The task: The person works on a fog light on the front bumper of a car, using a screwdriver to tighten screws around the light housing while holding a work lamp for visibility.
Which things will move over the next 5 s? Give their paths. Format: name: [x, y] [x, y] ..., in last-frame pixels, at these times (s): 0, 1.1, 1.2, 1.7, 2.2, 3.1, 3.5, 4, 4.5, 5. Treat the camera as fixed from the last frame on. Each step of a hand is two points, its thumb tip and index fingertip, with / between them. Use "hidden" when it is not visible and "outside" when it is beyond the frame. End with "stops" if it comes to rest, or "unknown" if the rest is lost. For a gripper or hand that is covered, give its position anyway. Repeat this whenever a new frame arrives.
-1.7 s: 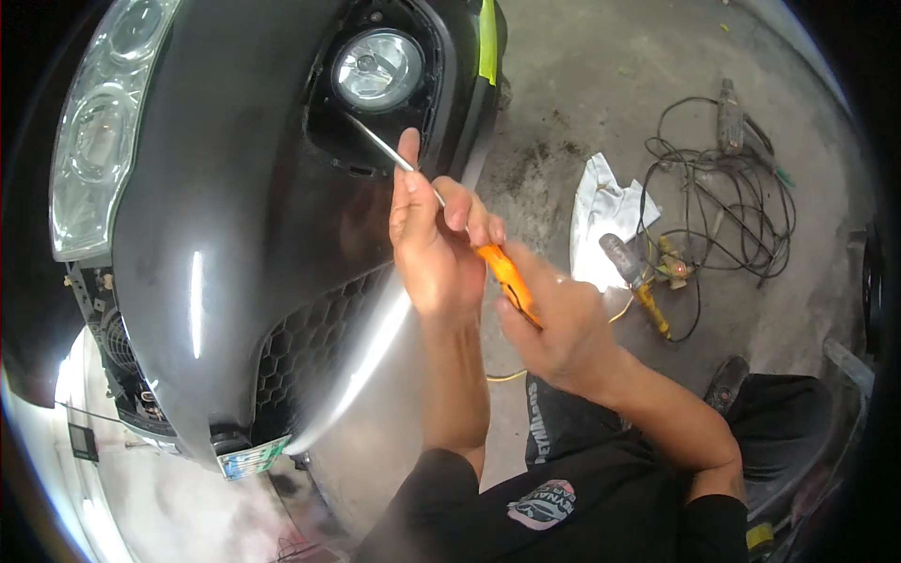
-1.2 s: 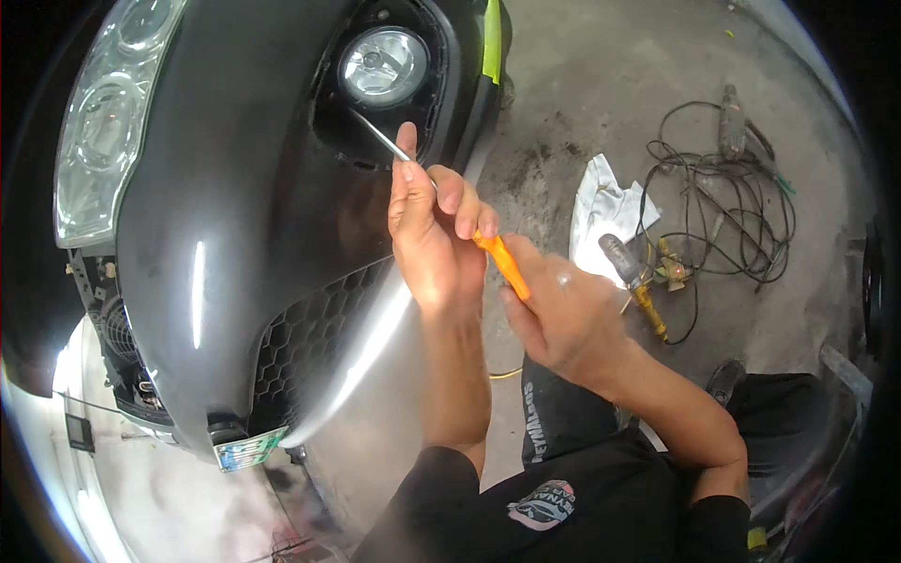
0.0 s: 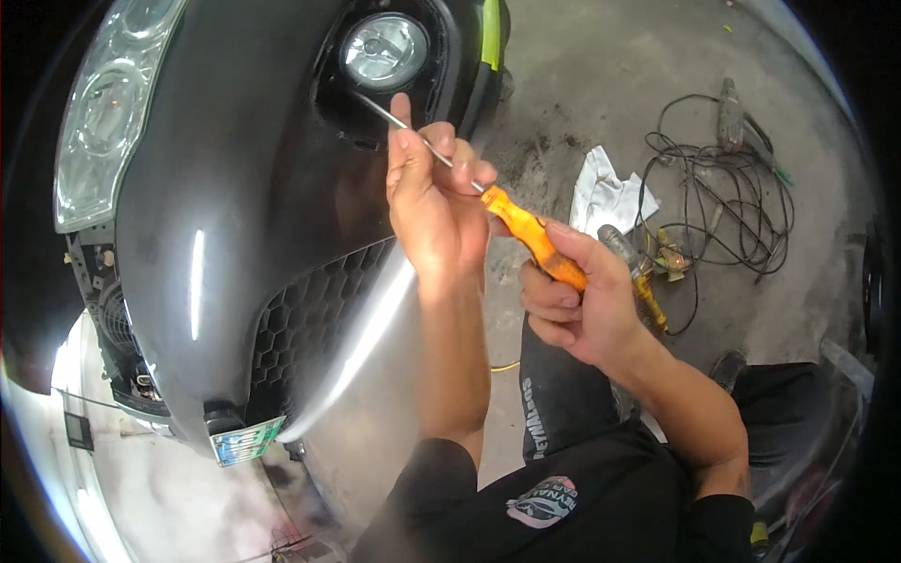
long screwdriver with orange handle: [493, 198] [482, 192] [483, 189] [486, 185] [488, 177] [491, 175] [490, 168] [485, 178] [680, 141] [696, 245]
left hand: [399, 127]/[406, 94] [385, 126]/[389, 93] [384, 124]/[390, 91] [389, 125]/[392, 86] [387, 112]/[390, 81] [385, 120]/[399, 82] [384, 118]/[394, 85] [379, 116]/[392, 87] [451, 173]/[449, 146] [606, 270]/[606, 271]
right hand: [534, 240]/[513, 220] [533, 245]/[507, 216] [532, 249]/[514, 208] [547, 229]/[514, 204] [535, 236]/[523, 216] [528, 252]/[528, 192] [538, 243]/[527, 173] [535, 246]/[526, 191] [698, 222]/[674, 164] [690, 262]/[693, 252]

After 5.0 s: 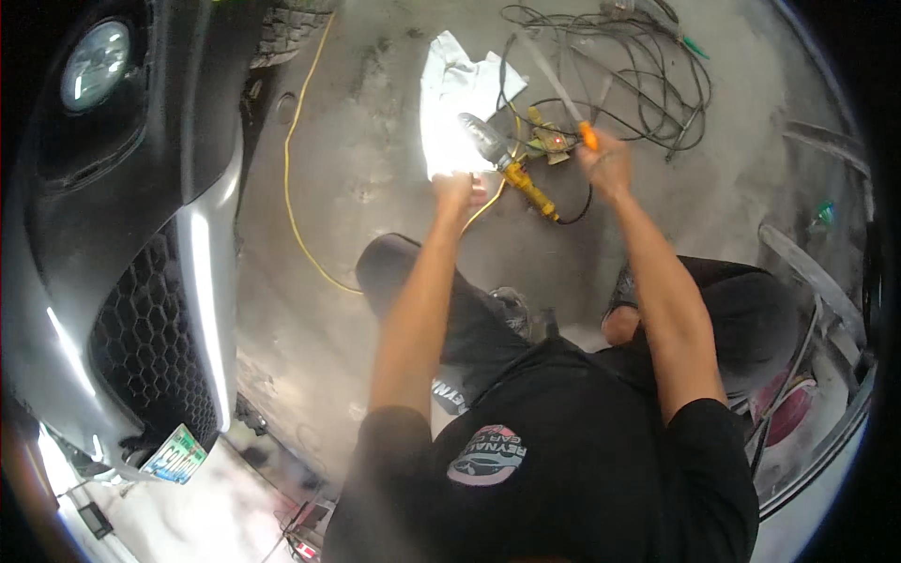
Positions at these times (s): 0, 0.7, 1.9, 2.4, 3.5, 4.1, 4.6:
long screwdriver with orange handle: [584, 128] [588, 81] [414, 86] [406, 87] [262, 68] [263, 52] [266, 55]
metal work lamp with yellow handle: [504, 160] [404, 168] [248, 208] [269, 165] [266, 212] [275, 209] [291, 197]
left hand: [475, 169]/[477, 170] [494, 201]/[476, 184] [428, 205]/[378, 170] [452, 197]/[390, 162] [446, 217]/[418, 183] [440, 217]/[417, 186] [451, 219]/[427, 192]
right hand: [578, 147]/[582, 136] [569, 99]/[570, 84] [422, 110]/[414, 81] [428, 102]/[409, 66] [328, 65]/[251, 54] [312, 50]/[258, 41] [349, 40]/[282, 25]

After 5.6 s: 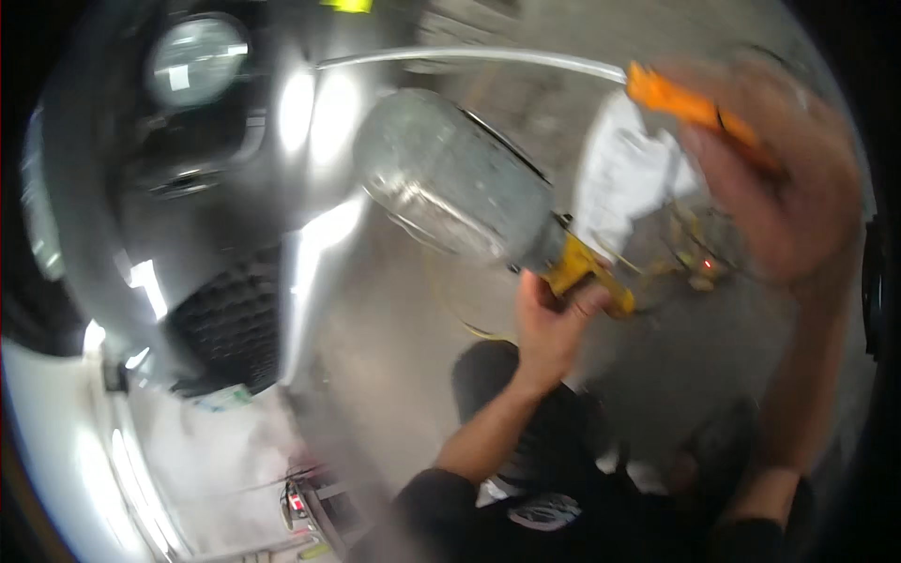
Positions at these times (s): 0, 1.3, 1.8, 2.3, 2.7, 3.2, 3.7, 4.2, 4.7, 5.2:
long screwdriver with orange handle: [636, 83] [707, 159] [709, 145] [679, 176] [657, 195] [708, 129] [631, 94] [517, 87] [455, 82] [422, 60]
metal work lamp with yellow handle: [486, 204] [632, 254] [632, 254] [632, 254] [632, 254] [632, 254] [643, 232] [490, 312] [428, 264] [427, 258]
small metal screw: hidden hidden hidden [354, 192] [352, 196] [329, 65] [245, 79] [216, 113] [206, 108] [214, 100]
left hand: [608, 291]/[572, 242] [586, 264]/[580, 266] [385, 204]/[402, 196] [333, 204]/[354, 190] [326, 199]/[354, 185] [499, 192]/[519, 178] [673, 262]/[654, 258] [586, 353]/[564, 323] [542, 335]/[507, 298] [538, 334]/[506, 301]
right hand: [721, 126]/[689, 65] [751, 195]/[723, 147] [747, 186]/[708, 126] [733, 199]/[697, 137] [711, 216]/[677, 163] [734, 172]/[709, 124] [696, 149]/[658, 78] [604, 134]/[548, 73] [538, 118]/[476, 64] [516, 83]/[438, 38]

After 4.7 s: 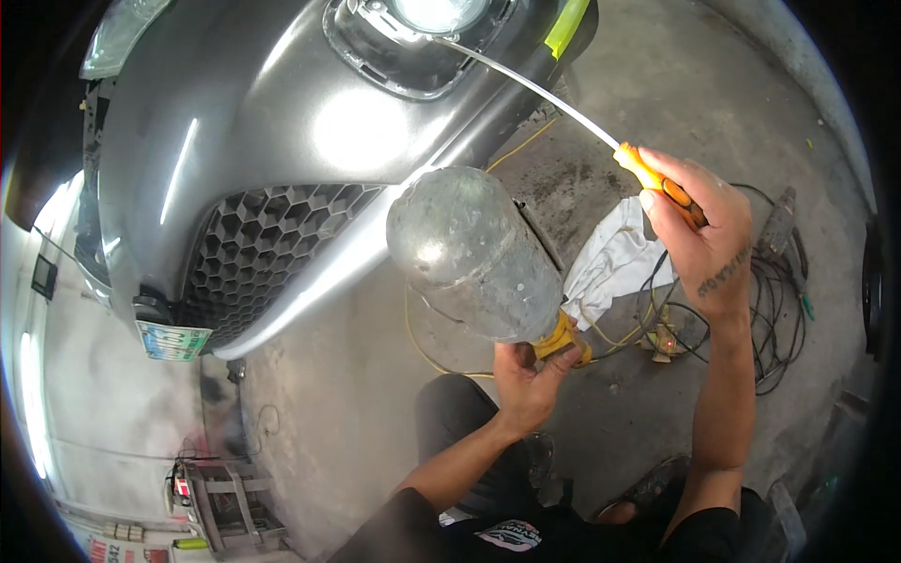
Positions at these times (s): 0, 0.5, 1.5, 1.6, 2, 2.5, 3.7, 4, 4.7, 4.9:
long screwdriver with orange handle: [626, 155] [623, 134] [653, 109] [650, 117] [639, 111] [637, 123] [633, 124] stops
metal work lamp with yellow handle: [490, 270] [486, 265] [523, 263] [521, 271] [535, 271] [602, 297] [604, 333] stops
left hand: [574, 349]/[550, 315] [571, 347]/[549, 317] [572, 346]/[553, 307] [570, 345]/[558, 312] [572, 341]/[562, 312] [611, 350]/[600, 331] [534, 71]/[564, 66] [530, 67]/[550, 64] [526, 56]/[552, 58] [521, 54]/[547, 65]
right hand: [658, 196]/[646, 154] [663, 175]/[642, 132] [690, 142]/[667, 99] [685, 150]/[665, 108] [660, 132]/[643, 84] [656, 155]/[657, 133] [686, 173]/[661, 118] [669, 180]/[662, 130] [669, 176]/[669, 107] [677, 175]/[665, 127]

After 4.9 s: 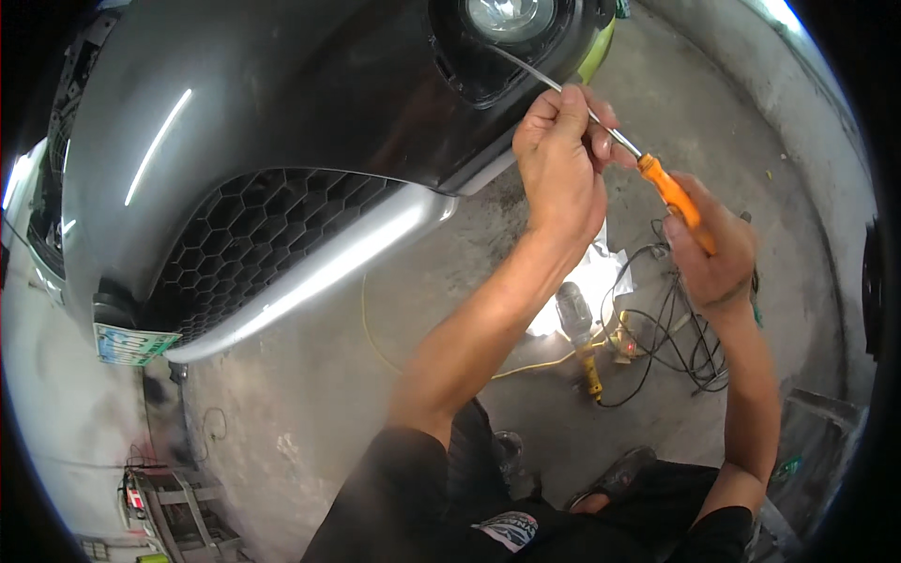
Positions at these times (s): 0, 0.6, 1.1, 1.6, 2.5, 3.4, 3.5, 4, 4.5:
long screwdriver with orange handle: [649, 165] [652, 162] [643, 173] [643, 172] [635, 186] [643, 172] [632, 166] [639, 170] [628, 176]
left hand: [569, 83]/[591, 100] [568, 82]/[590, 91] [559, 82]/[581, 89] [554, 77]/[572, 86] [543, 75]/[568, 84] [542, 73]/[569, 77] [538, 71]/[562, 78] [538, 68]/[559, 78] [522, 63]/[548, 71]
right hand: [681, 210]/[677, 171] [681, 209]/[666, 169] [671, 223]/[662, 180] [674, 223]/[658, 194] [678, 230]/[663, 197] [672, 221]/[650, 189] [670, 222]/[652, 181] [665, 223]/[652, 171] [654, 240]/[639, 203]

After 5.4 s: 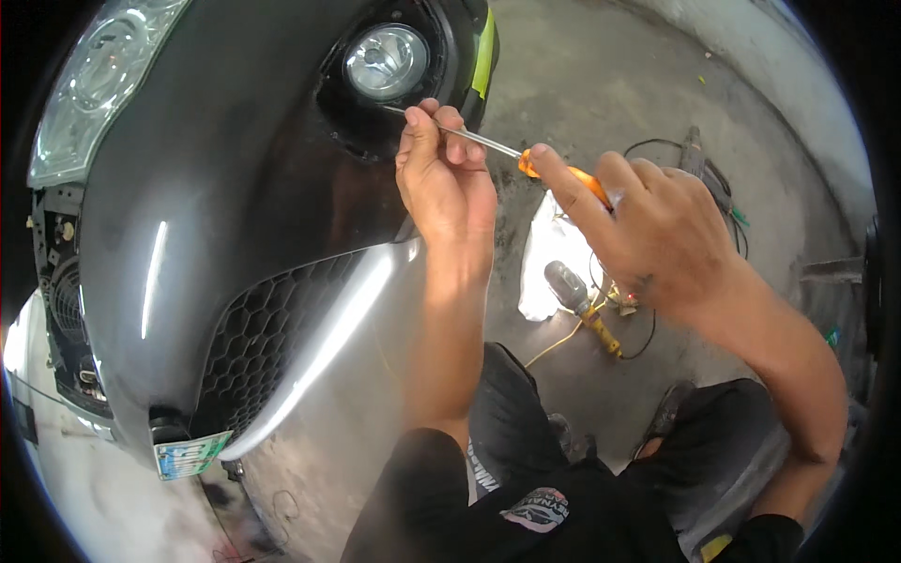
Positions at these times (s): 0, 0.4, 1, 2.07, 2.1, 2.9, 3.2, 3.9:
long screwdriver with orange handle: [529, 162] [531, 178] [529, 183] [540, 168] [541, 168] [529, 183] [654, 216] [671, 206]
left hand: [402, 110]/[428, 104] [414, 122]/[432, 113] [407, 122]/[427, 113] [428, 117]/[438, 111] [427, 118]/[437, 112] [425, 129]/[440, 121] [475, 196]/[470, 184] [387, 104]/[415, 44]
right hand: [596, 208]/[547, 154] [581, 231]/[550, 172] [573, 234]/[541, 167] [587, 215]/[565, 169] [588, 214]/[565, 168] [583, 219]/[551, 198] [687, 246]/[659, 220] [696, 247]/[671, 208]

